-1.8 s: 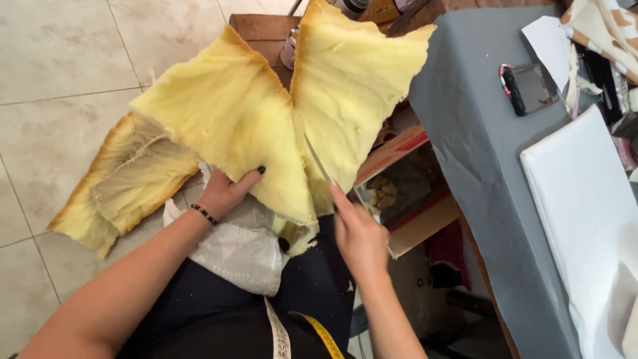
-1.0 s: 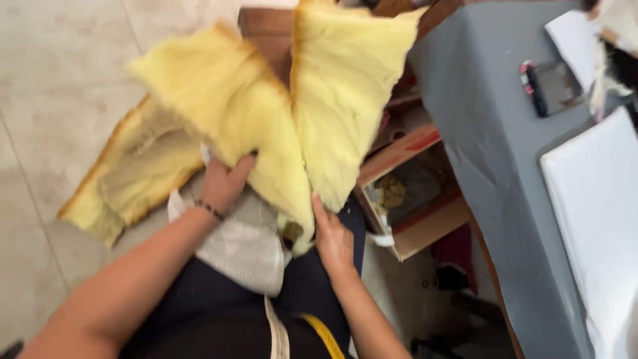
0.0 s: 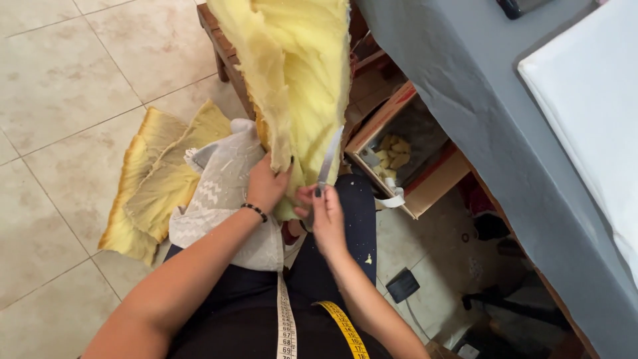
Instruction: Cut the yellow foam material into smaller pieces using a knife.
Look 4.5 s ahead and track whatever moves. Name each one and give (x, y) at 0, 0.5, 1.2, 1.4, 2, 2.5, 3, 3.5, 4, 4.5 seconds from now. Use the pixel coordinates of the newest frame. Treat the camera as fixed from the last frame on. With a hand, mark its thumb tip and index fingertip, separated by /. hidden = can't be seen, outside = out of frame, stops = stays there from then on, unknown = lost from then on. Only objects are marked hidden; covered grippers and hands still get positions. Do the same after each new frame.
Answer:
kitchen knife: (326, 170) (321, 127) (306, 133) (292, 130) (285, 175) (318, 234) (302, 148) (327, 147) (300, 161) (300, 218)
long yellow foam block: (314, 90) (321, 96) (298, 101) (297, 100) (297, 116) (298, 123) (302, 111) (308, 122) (305, 125) (314, 145)
thin yellow foam sheet: (261, 80) (266, 103) (251, 120) (251, 120) (253, 134) (247, 135) (261, 125) (269, 137) (266, 142) (274, 153)
left hand: (293, 163)/(285, 151) (276, 151)/(271, 142) (265, 154)/(260, 134) (264, 156)/(260, 137) (257, 152)/(251, 133) (249, 158)/(251, 138) (278, 140)/(263, 134) (282, 186)/(279, 177) (275, 187)/(278, 175) (272, 181)/(272, 165)
right hand: (317, 190)/(309, 186) (325, 153)/(320, 152) (320, 160)/(314, 134) (307, 161)/(296, 136) (301, 206)/(291, 184) (344, 266)/(329, 238) (311, 172)/(310, 159) (332, 172)/(335, 158) (319, 184)/(307, 162) (309, 247)/(302, 222)

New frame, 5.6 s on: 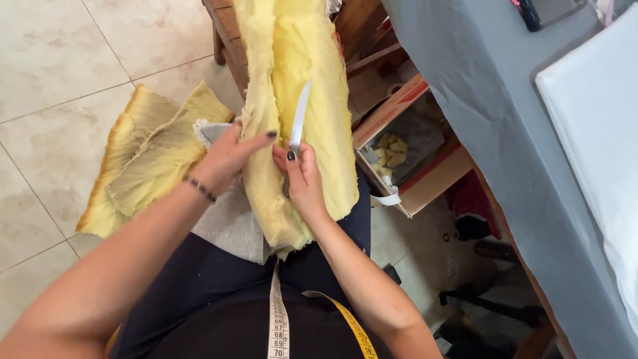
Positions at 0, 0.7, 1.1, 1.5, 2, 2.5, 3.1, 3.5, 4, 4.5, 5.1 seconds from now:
kitchen knife: (298, 128) (329, 136) (300, 116) (275, 137) (296, 118) (282, 171) (272, 51) (269, 99) (283, 180) (319, 197) (312, 150)
long yellow foam block: (319, 105) (315, 89) (305, 92) (293, 93) (302, 92) (295, 95) (308, 76) (306, 90) (292, 94) (294, 104) (311, 93)
thin yellow foam sheet: (261, 115) (274, 94) (256, 117) (239, 123) (235, 108) (224, 107) (217, 95) (231, 114) (219, 105) (211, 110) (263, 106)
left hand: (277, 130)/(245, 122) (277, 143)/(270, 135) (261, 146)/(254, 142) (236, 155)/(231, 143) (241, 161)/(228, 144) (235, 158)/(223, 141) (238, 164)/(220, 150) (233, 168)/(220, 144) (232, 161)/(220, 141) (239, 152)/(222, 130) (283, 94)/(257, 97)
right hand: (291, 152)/(290, 141) (317, 150)/(316, 147) (312, 142)/(309, 115) (290, 164)/(279, 141) (319, 154)/(304, 128) (299, 202)/(288, 180) (290, 99)/(281, 64) (283, 129)/(271, 99) (301, 211)/(288, 187) (351, 237)/(332, 207) (314, 175)/(310, 172)

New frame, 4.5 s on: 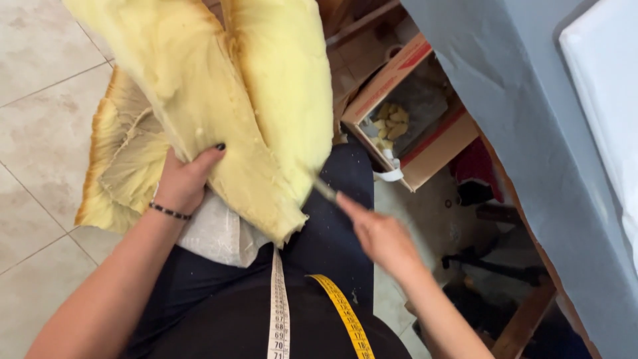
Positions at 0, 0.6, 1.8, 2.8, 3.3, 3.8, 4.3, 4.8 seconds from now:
kitchen knife: (321, 185) (309, 134) (293, 183) (308, 131) (312, 131) (280, 142) (326, 194) (276, 132)
long yellow foam block: (286, 85) (304, 71) (306, 106) (299, 75) (300, 81) (299, 86) (305, 102) (303, 92)
thin yellow foam sheet: (194, 100) (252, 90) (258, 113) (239, 97) (237, 98) (234, 102) (218, 104) (221, 105)
left hand: (231, 144)/(210, 121) (273, 75)/(245, 80) (259, 167)/(255, 146) (273, 169)/(254, 157) (270, 163)/(253, 150) (261, 163)/(249, 147) (258, 168)/(235, 149) (253, 173)/(235, 153)
right hand: (357, 225)/(336, 196) (314, 160)/(310, 157) (306, 211)/(295, 191) (305, 160)/(300, 152) (316, 159)/(311, 149) (291, 170)/(282, 143) (353, 227)/(336, 195) (280, 156)/(273, 129)

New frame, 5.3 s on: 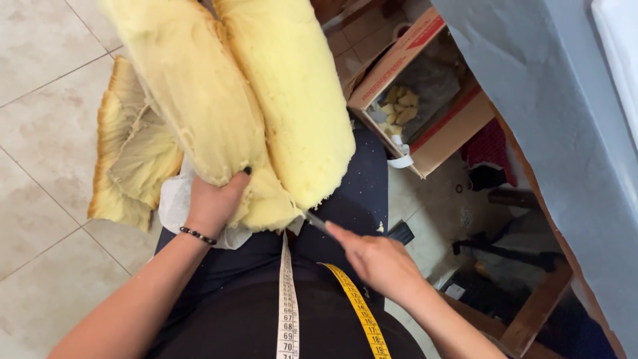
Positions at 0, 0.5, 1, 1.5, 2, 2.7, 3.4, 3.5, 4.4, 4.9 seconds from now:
kitchen knife: (313, 219) (300, 212) (320, 198) (326, 233) (356, 220) (267, 72) (370, 84) (368, 98) (348, 81) (406, 37)
long yellow foam block: (294, 90) (298, 102) (307, 102) (308, 101) (298, 85) (293, 85) (291, 86) (294, 83) (285, 82) (279, 29)
thin yellow foam sheet: (204, 105) (207, 110) (211, 113) (213, 109) (219, 132) (155, 142) (129, 103) (186, 43) stops
gray patterned cloth: (179, 199) (179, 199) (179, 199) (179, 199) (179, 199) (179, 199) (179, 199) (179, 199) (235, 153) (215, 161)
left hand: (244, 172)/(230, 152) (248, 169)/(229, 145) (244, 174)/(223, 153) (239, 166)/(223, 148) (244, 174)/(225, 153) (177, 188)/(177, 161) (108, 150)/(85, 141) (120, 147)/(88, 134) (310, 191)/(308, 189) (308, 217)/(304, 221)
right hand: (351, 249)/(328, 226) (320, 245)/(304, 215) (345, 241)/(330, 206) (366, 273)/(343, 243) (372, 214)/(367, 211) (292, 100)/(282, 79) (360, 103)/(355, 92) (360, 105)/(354, 97) (336, 118)/(351, 99) (372, 96)/(386, 79)

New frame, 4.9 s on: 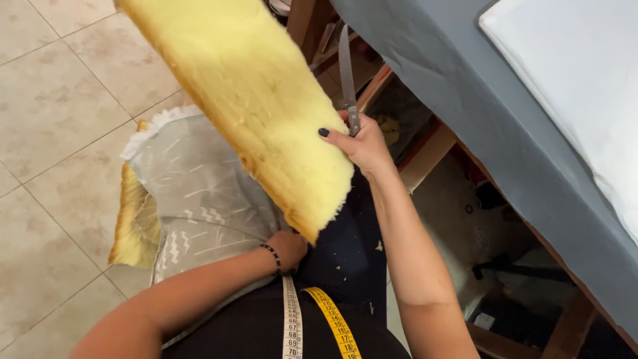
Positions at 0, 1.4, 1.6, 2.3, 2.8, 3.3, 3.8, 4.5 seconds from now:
kitchen knife: (348, 88) (302, 199) (307, 192) (336, 149) outside (300, 12) (305, 90) (323, 47)
long yellow foam block: (244, 95) (292, 110) (302, 110) (291, 95) (289, 103) (289, 99) (289, 98) (299, 107)
gray patterned cloth: (204, 204) (224, 190) stops
left hand: (296, 250)/(293, 254) outside outside outside outside outside outside (295, 14)/(289, 36)
right hand: (328, 136)/(339, 122) (308, 219)/(313, 205) (316, 216)/(317, 201) (328, 180)/(334, 168) outside (318, 72)/(300, 22) (325, 150)/(309, 107) (335, 101)/(332, 55)

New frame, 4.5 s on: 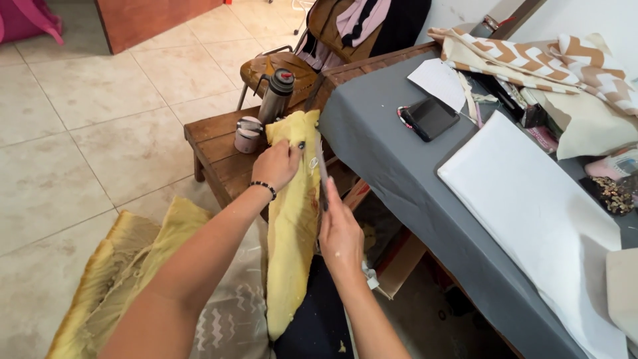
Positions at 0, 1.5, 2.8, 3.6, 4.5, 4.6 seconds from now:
kitchen knife: (323, 175) (328, 207) (326, 280) (306, 188) (313, 178) (320, 177)
long yellow foam block: (294, 214) (301, 192) (300, 194) (284, 200) (295, 191) (295, 190)
left hand: (298, 147)/(290, 160) (295, 188)/(284, 203) (298, 184)/(281, 202) (293, 205)/(287, 223) (309, 199)/(290, 218) (300, 198)/(288, 216)
right hand: (330, 214)/(330, 181) (334, 245)/(331, 212) (346, 327)/(337, 288) (314, 214)/(315, 208) (320, 205)/(319, 195) (327, 203)/(328, 192)

